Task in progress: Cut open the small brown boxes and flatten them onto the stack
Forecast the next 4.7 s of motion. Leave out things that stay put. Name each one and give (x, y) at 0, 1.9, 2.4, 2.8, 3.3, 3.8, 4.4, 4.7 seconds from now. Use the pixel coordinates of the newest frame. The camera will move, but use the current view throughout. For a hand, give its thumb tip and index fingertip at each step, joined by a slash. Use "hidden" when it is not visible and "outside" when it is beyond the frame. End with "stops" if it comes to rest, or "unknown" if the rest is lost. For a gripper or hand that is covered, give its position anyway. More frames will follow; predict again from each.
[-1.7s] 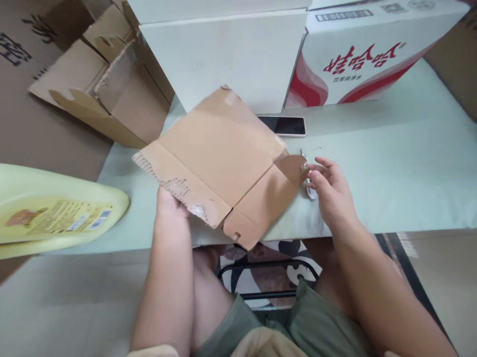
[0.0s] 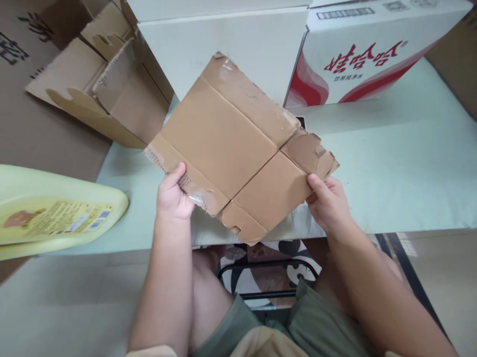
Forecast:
flattened brown cardboard box: (237, 154) hidden (404, 62) (407, 71) stops
small brown taped box: (101, 99) (101, 99) (101, 99) (101, 99) (101, 99) (101, 99) (155, 135) (223, 179)
left hand: (185, 161)/(184, 158) (170, 165)/(178, 170) (179, 158)/(186, 162) (178, 158)/(186, 161) (161, 161)/(171, 164) (113, 173)/(126, 178) (83, 191)/(83, 193) (110, 167)/(147, 158)

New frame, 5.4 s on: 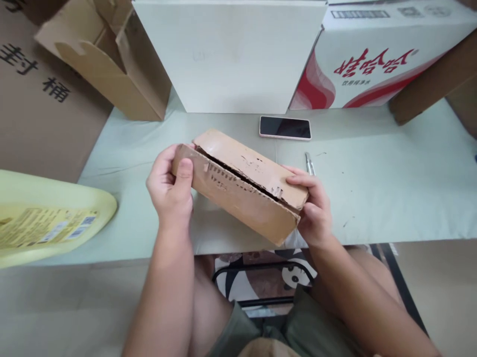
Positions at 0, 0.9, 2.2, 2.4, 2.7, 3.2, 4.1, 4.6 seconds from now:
small brown taped box: (242, 186) (248, 188) (218, 158) (226, 138) (267, 161) (241, 194) stops
left hand: (184, 155)/(186, 148) (197, 162)/(206, 151) (154, 164)/(159, 153) (180, 161)/(192, 167) (234, 186)/(236, 209) (209, 175)/(195, 148) (210, 176)/(198, 157) (210, 172)/(199, 158)
right hand: (301, 203)/(285, 184) (294, 204)/(286, 192) (292, 203)/(264, 184) (292, 220)/(268, 179) (320, 208)/(299, 180) (287, 216)/(279, 203) (292, 212)/(274, 220) (292, 213)/(274, 218)

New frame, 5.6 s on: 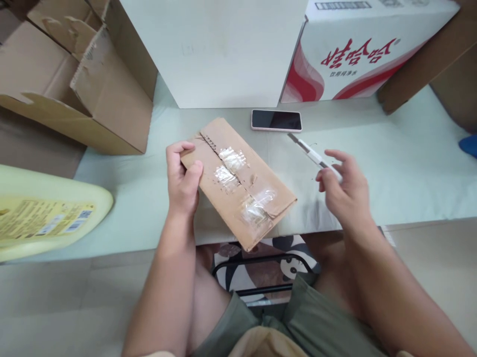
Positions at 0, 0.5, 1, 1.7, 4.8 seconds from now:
small brown taped box: (237, 182) (240, 180) (242, 180) (243, 180) (259, 148)
white utility knife: (317, 159) (326, 182) (342, 226) (349, 211) hidden
left hand: (201, 165)/(191, 149) (204, 163)/(193, 149) (205, 164)/(194, 150) (207, 162)/(195, 151) (207, 159)/(213, 165)

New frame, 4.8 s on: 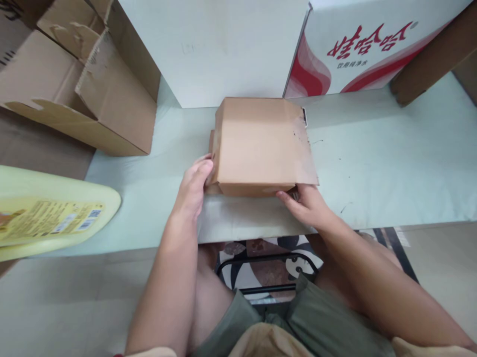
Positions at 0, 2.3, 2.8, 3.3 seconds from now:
small brown taped box: (261, 147) (239, 151) (251, 202) (239, 202)
left hand: (208, 159)/(215, 165) (117, 151)/(163, 140) (196, 176)/(208, 172) (159, 184)/(179, 174)
right hand: (276, 191)/(274, 181) (310, 163)/(308, 161) (308, 165)/(305, 162) (309, 159)/(305, 164)

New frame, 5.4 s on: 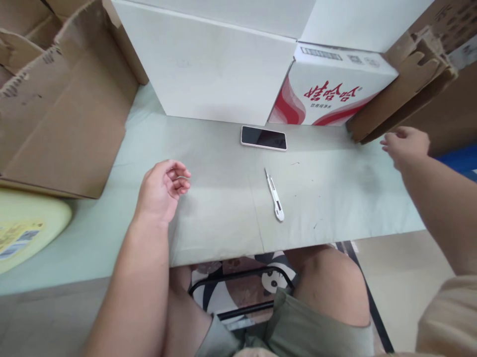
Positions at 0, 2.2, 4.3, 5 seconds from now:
small brown taped box: (63, 114) (229, 190) (222, 207) (219, 209)
left hand: (176, 161)/(178, 169) (151, 156)/(174, 152) unknown
right hand: (383, 141)/(386, 134) (277, 202)/(266, 190) (261, 225)/(241, 196) (276, 197)/(278, 182)

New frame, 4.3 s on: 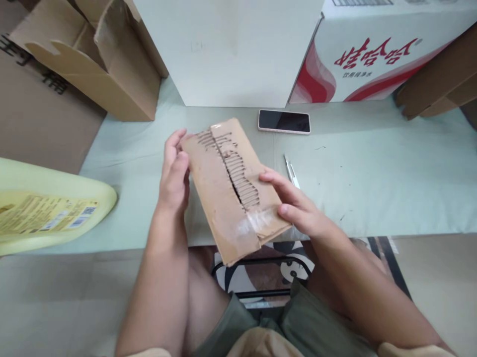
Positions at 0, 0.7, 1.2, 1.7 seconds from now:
white utility knife: (292, 174) (295, 180) (356, 173) (354, 246)
right hand: (276, 208)/(256, 180) (295, 183)/(298, 168) (338, 160)/(324, 140) (302, 232)/(313, 243)

